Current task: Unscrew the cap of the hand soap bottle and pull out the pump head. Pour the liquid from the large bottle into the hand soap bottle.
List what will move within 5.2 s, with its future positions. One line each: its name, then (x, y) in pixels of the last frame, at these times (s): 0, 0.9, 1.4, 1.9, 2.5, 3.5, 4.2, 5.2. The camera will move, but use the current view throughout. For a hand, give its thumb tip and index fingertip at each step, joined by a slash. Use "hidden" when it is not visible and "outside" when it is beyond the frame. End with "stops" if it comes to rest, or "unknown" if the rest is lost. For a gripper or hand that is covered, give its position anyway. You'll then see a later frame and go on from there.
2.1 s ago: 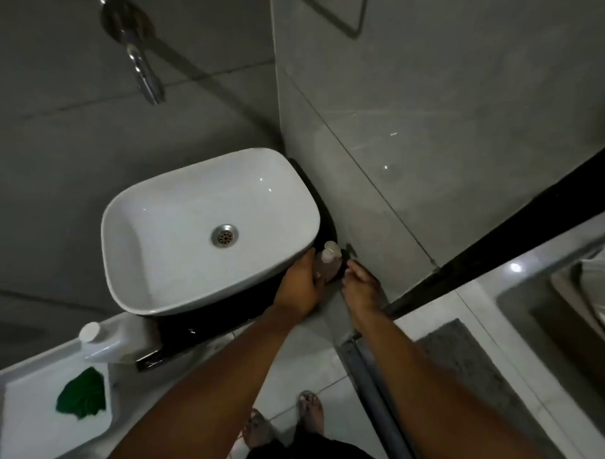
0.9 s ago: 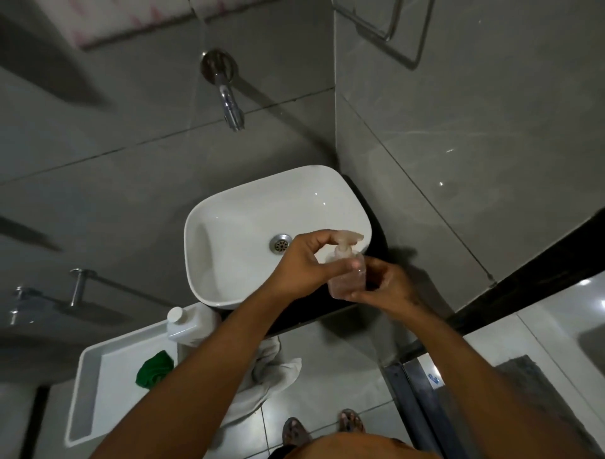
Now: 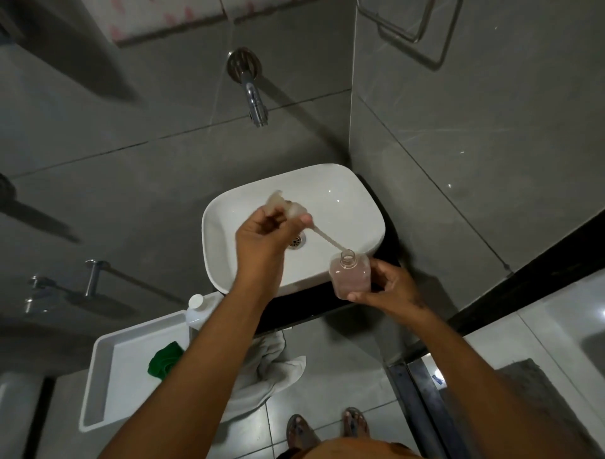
small clear pink soap bottle: (351, 276) (372, 286) (376, 282) (380, 267) (387, 264) (369, 276) stops
pump head with tube: (294, 211) (291, 304) stops
large white plastic bottle: (204, 312) (204, 312) (204, 312) (204, 312) (204, 312) (204, 312) (216, 323) (224, 316)
white bottle cap: (197, 302) (197, 302) (197, 302) (197, 302) (197, 302) (197, 302) (213, 296) (219, 283)
left hand: (310, 222)/(298, 216) (276, 318)/(287, 321) (320, 303)/(316, 307) (370, 286)/(371, 277) (373, 283)/(376, 282) (220, 344)/(188, 313) (223, 333)/(205, 304) (231, 326)/(207, 293)
right hand: (346, 298)/(349, 262) (381, 313)/(382, 282) (382, 311)/(382, 280) (381, 289)/(386, 258) (392, 283)/(389, 265) (225, 312)/(232, 313) (199, 308)/(205, 296) (215, 297)/(200, 294)

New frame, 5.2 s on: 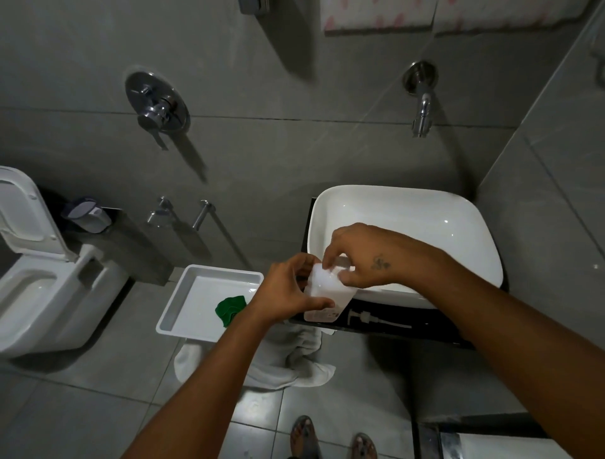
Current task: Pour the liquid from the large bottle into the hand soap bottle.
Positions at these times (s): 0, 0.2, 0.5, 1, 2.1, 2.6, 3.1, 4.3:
small clear pink soap bottle: (474, 322) (474, 322) (474, 322) (474, 322) (481, 320) (448, 285) (437, 282) (438, 278)
large white plastic bottle: (329, 293) (326, 292) (309, 296) (288, 309) (351, 285) (385, 251) (364, 233) (362, 225)
white bottle cap: (340, 262) (340, 249) (353, 286) (334, 307) hidden (353, 301) stops
left hand: (333, 305)/(319, 266) (329, 305)/(317, 269) (311, 311)/(301, 274) (287, 323)/(278, 288) (349, 308)/(343, 266) (374, 271)/(389, 222) (354, 256)/(381, 212) (355, 251)/(382, 207)
right hand: (337, 273)/(322, 265) (340, 263)/(321, 252) (353, 294)/(354, 291) (335, 311)/(333, 311) (453, 324)/(491, 315) (412, 305)/(451, 264) (402, 301)/(434, 257) (403, 296)/(433, 253)

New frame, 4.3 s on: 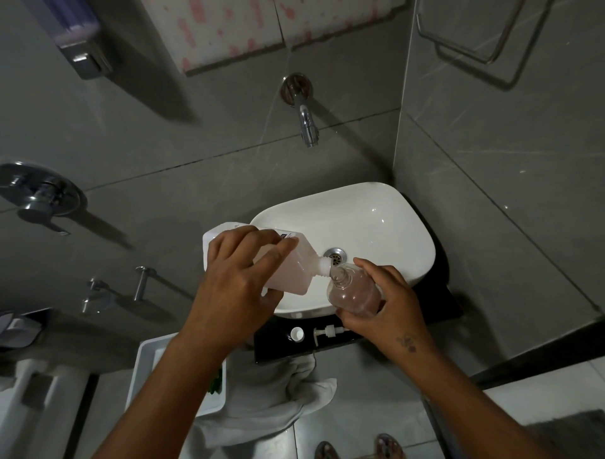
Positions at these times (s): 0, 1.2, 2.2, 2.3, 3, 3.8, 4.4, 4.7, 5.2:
small clear pink soap bottle: (354, 291) (357, 294) (355, 296) (355, 296) (353, 298) (354, 297) (352, 296) (355, 295) (370, 297)
large white plastic bottle: (271, 259) (267, 261) (264, 262) (264, 262) (264, 263) (266, 260) (281, 266) (295, 274) (245, 326)
left hand: (276, 287)/(282, 237) (273, 292)/(281, 240) (270, 293)/(279, 240) (270, 294)/(279, 240) (269, 293)/(278, 242) (270, 291)/(280, 241) (279, 292)/(294, 244) (291, 298)/(297, 245) (251, 347)/(241, 307)
right hand: (338, 313)/(352, 261) (341, 318)/(355, 263) (339, 321)/(352, 267) (339, 322)/(352, 267) (339, 323)/(352, 270) (340, 323)/(352, 268) (338, 321)/(352, 267) (339, 319)/(354, 267) (358, 325)/(371, 274)

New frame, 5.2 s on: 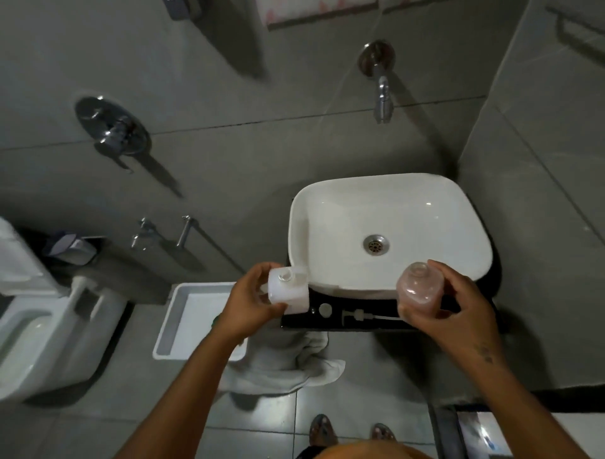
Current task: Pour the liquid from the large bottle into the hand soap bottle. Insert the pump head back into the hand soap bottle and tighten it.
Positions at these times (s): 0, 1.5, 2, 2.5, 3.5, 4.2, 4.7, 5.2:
small clear pink soap bottle: (420, 289) (442, 306) (455, 302) (429, 295) (409, 284) (408, 283) stops
pump head with tube: (362, 315) (366, 316) (369, 275) (428, 233) (417, 245) (419, 246) (425, 242) (418, 249)
large white plastic bottle: (288, 290) (305, 288) stops
left hand: (284, 311)/(283, 272) (352, 317)/(355, 313) (355, 289)/(358, 273) (405, 241)/(429, 230) (427, 274)/(424, 247) (413, 265)/(420, 242) (418, 264)/(415, 241) (421, 267)/(418, 244)
right hand: (399, 315)/(424, 267) (422, 327)/(449, 283) (434, 320)/(464, 280) (410, 312)/(434, 270) (391, 303)/(413, 257) (388, 300)/(413, 253) stops

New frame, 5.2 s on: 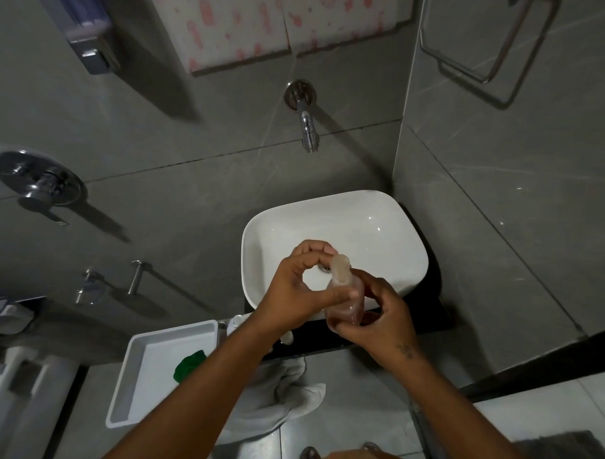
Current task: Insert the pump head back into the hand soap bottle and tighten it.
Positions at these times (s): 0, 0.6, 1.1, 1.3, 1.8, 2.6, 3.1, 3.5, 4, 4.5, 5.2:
small clear pink soap bottle: (344, 303) (346, 295) (345, 294) (345, 295) (345, 298) (342, 296) (346, 297) (349, 301) (388, 306) (423, 320) (424, 306)
pump head with tube: (341, 269) (346, 256) (339, 258) (337, 258) (341, 266) (340, 256) (350, 263) (352, 269) (398, 279) (431, 321) (434, 294)
left hand: (352, 284)/(347, 262) (354, 282)/(342, 254) (350, 276)/(334, 232) (345, 274)/(334, 234) (342, 277)/(339, 237) (351, 279)/(339, 260) (349, 283)/(347, 261) (349, 286)/(348, 268) (362, 306)/(375, 308) (413, 319)/(417, 322) (416, 303)/(417, 306)
right hand: (329, 321)/(345, 273) (329, 315)/(348, 267) (327, 314)/(347, 266) (326, 314)/(347, 265) (328, 315)/(347, 267) (327, 312)/(346, 262) (331, 315)/(348, 269) (332, 318)/(351, 271) (377, 308)/(396, 286) (432, 315)/(431, 305) (438, 305)/(438, 298)

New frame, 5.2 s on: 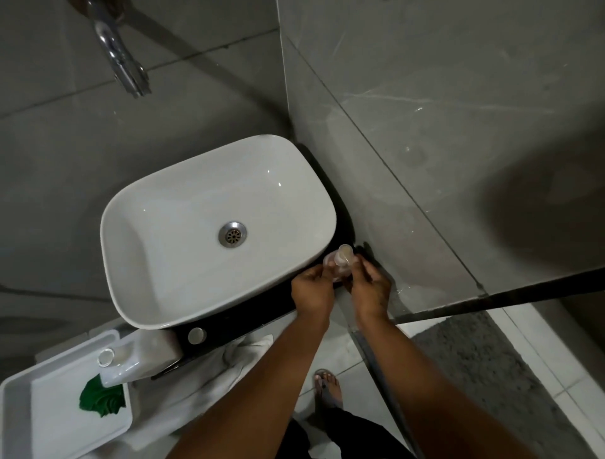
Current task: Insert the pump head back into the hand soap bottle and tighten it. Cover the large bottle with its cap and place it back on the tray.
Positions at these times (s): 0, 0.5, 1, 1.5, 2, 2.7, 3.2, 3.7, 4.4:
large white plastic bottle: (140, 356) (140, 356) (140, 356) (125, 365) (119, 389) (133, 379) (155, 373) (167, 365) (156, 391)
white bottle cap: (197, 336) (197, 336) (197, 336) (195, 338) (165, 352) (146, 341) (163, 333) (171, 327) (159, 356)
left hand: (330, 263)/(331, 265) (330, 262)/(332, 266) (237, 363)/(236, 362) (154, 379)/(114, 341) (152, 399)/(128, 359) (165, 386)/(138, 339) (188, 377)/(154, 334) (199, 368)/(158, 329) (196, 384)/(146, 346)
right hand: (351, 260)/(351, 252) (356, 258)/(353, 252) (282, 318)/(284, 312) (185, 353)/(199, 330) (171, 367)/(152, 345) (104, 366)/(168, 339) (117, 368)/(170, 320) (160, 351)/(169, 319) (154, 381)/(149, 341)

